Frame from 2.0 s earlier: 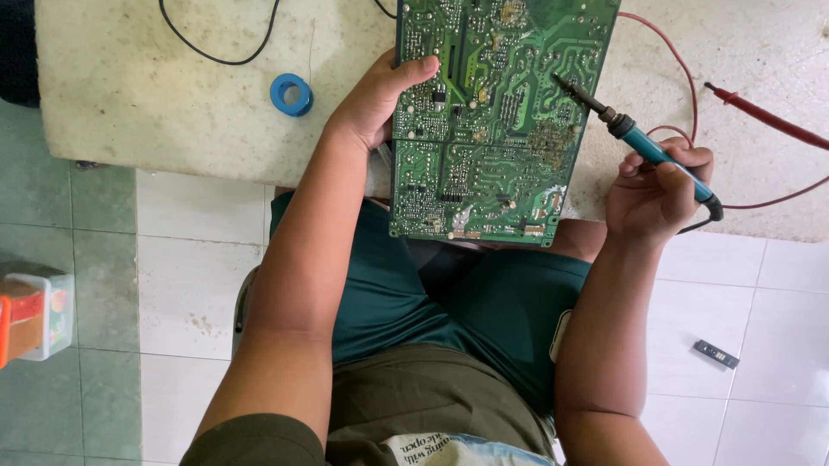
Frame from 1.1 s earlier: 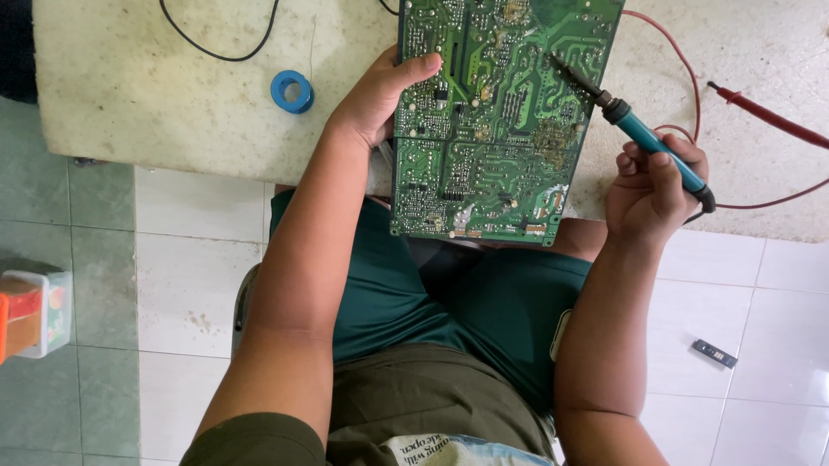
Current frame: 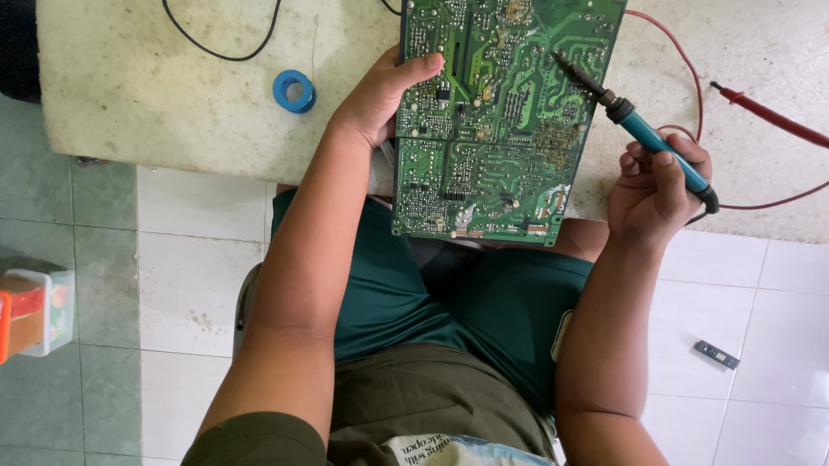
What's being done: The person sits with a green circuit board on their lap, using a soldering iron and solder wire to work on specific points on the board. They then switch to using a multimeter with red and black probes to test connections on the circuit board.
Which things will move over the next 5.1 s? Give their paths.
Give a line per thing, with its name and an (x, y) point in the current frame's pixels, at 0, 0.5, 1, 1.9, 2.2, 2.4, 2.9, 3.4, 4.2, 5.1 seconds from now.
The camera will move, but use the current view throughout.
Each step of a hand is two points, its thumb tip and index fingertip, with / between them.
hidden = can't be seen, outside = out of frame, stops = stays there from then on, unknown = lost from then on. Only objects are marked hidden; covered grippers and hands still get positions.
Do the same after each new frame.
teal soldering iron: (640, 131) (636, 129) (629, 126) (628, 126) (627, 126) (627, 126) (624, 126) stops
right hand: (664, 155)/(675, 146) (660, 157)/(674, 145) (654, 153)/(667, 141) (655, 154)/(667, 142) (654, 154)/(667, 143) (652, 153)/(665, 140) (648, 155)/(660, 141) stops

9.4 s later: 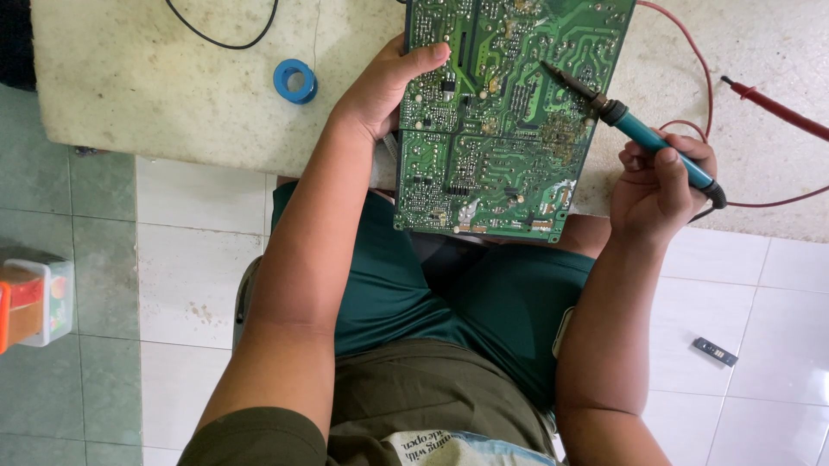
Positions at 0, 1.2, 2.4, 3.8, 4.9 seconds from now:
teal soldering iron: (636, 129) (668, 132) (629, 166) (676, 120) (586, 154)
blue solder wire spool: (295, 80) (295, 80) (285, 143) (350, 153) hidden
left hand: (443, 53)/(451, 37) (310, 107)/(294, 78) (308, 129)/(311, 137) (373, 148)/(367, 154) (411, 147)/(383, 159)
right hand: (667, 152)/(672, 145) (700, 158)/(701, 153) (650, 190)/(655, 193) (703, 142)/(709, 137) (609, 166)/(603, 155)

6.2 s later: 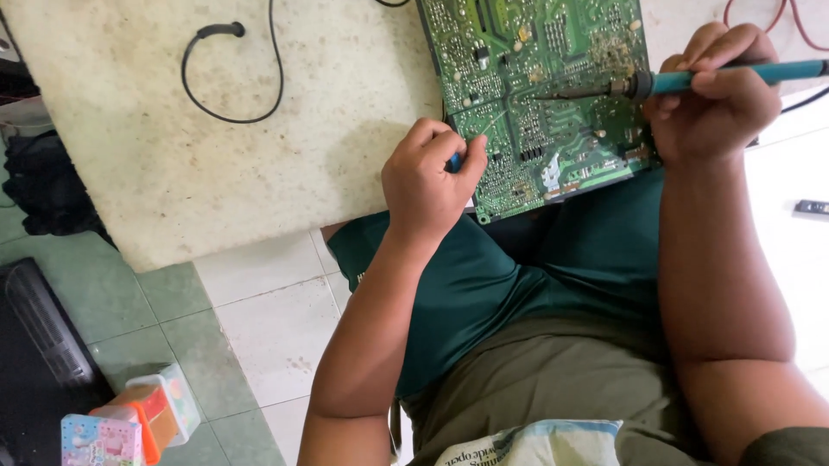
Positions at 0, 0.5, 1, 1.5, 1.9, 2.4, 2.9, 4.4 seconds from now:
teal soldering iron: (676, 83) (673, 84) (664, 87) stops
right hand: (702, 81)/(706, 77) (698, 81)/(700, 76) (678, 84)/(686, 78) (672, 85)/(681, 78) (666, 82)/(675, 75) (670, 84)/(678, 76) stops

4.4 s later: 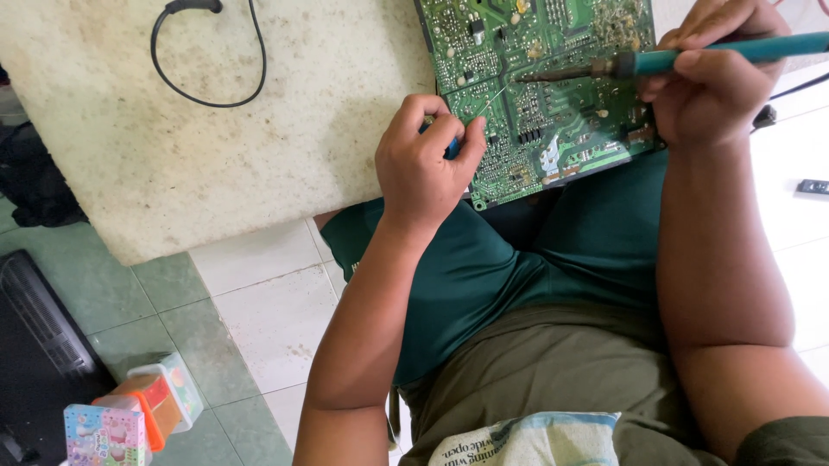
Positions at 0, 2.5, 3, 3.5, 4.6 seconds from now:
blue solder wire spool: (446, 141) (348, 87) (339, 92) (406, 138) (623, 209)
left hand: (476, 114)/(451, 152) (358, 102)/(351, 96) (344, 111)/(341, 102) (406, 160)/(401, 150) (643, 244)/(615, 220)

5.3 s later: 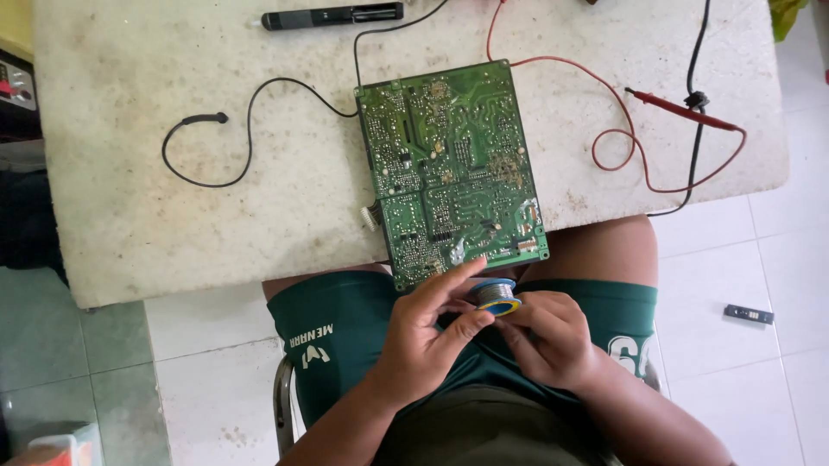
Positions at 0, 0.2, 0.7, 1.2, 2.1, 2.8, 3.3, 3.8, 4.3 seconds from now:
blue solder wire spool: (495, 296) (496, 308) (483, 310) (497, 325) (491, 278) hidden hidden hidden hidden
black multimeter probe: (206, 118) (206, 118) (206, 118) (206, 118) (206, 118) (206, 118) (206, 118) (197, 117) (136, 137)
red multimeter probe: (683, 111) (683, 111) (683, 111) (683, 111) (683, 111) (683, 111) (683, 111) (686, 110) (703, 155)
left hand: (488, 318)/(483, 262) (491, 327)/(497, 298) (479, 317)/(475, 293) (499, 336)/(498, 304) (487, 298)/(477, 259) unknown
right hand: (503, 325)/(502, 320) (504, 327)/(506, 329) (494, 337)/(498, 332) (514, 330)/(509, 333) (465, 337)/(456, 335) (575, 244)/(585, 214) (612, 203)/(627, 163) (701, 93)/(682, 104) (729, 148)/(697, 149)

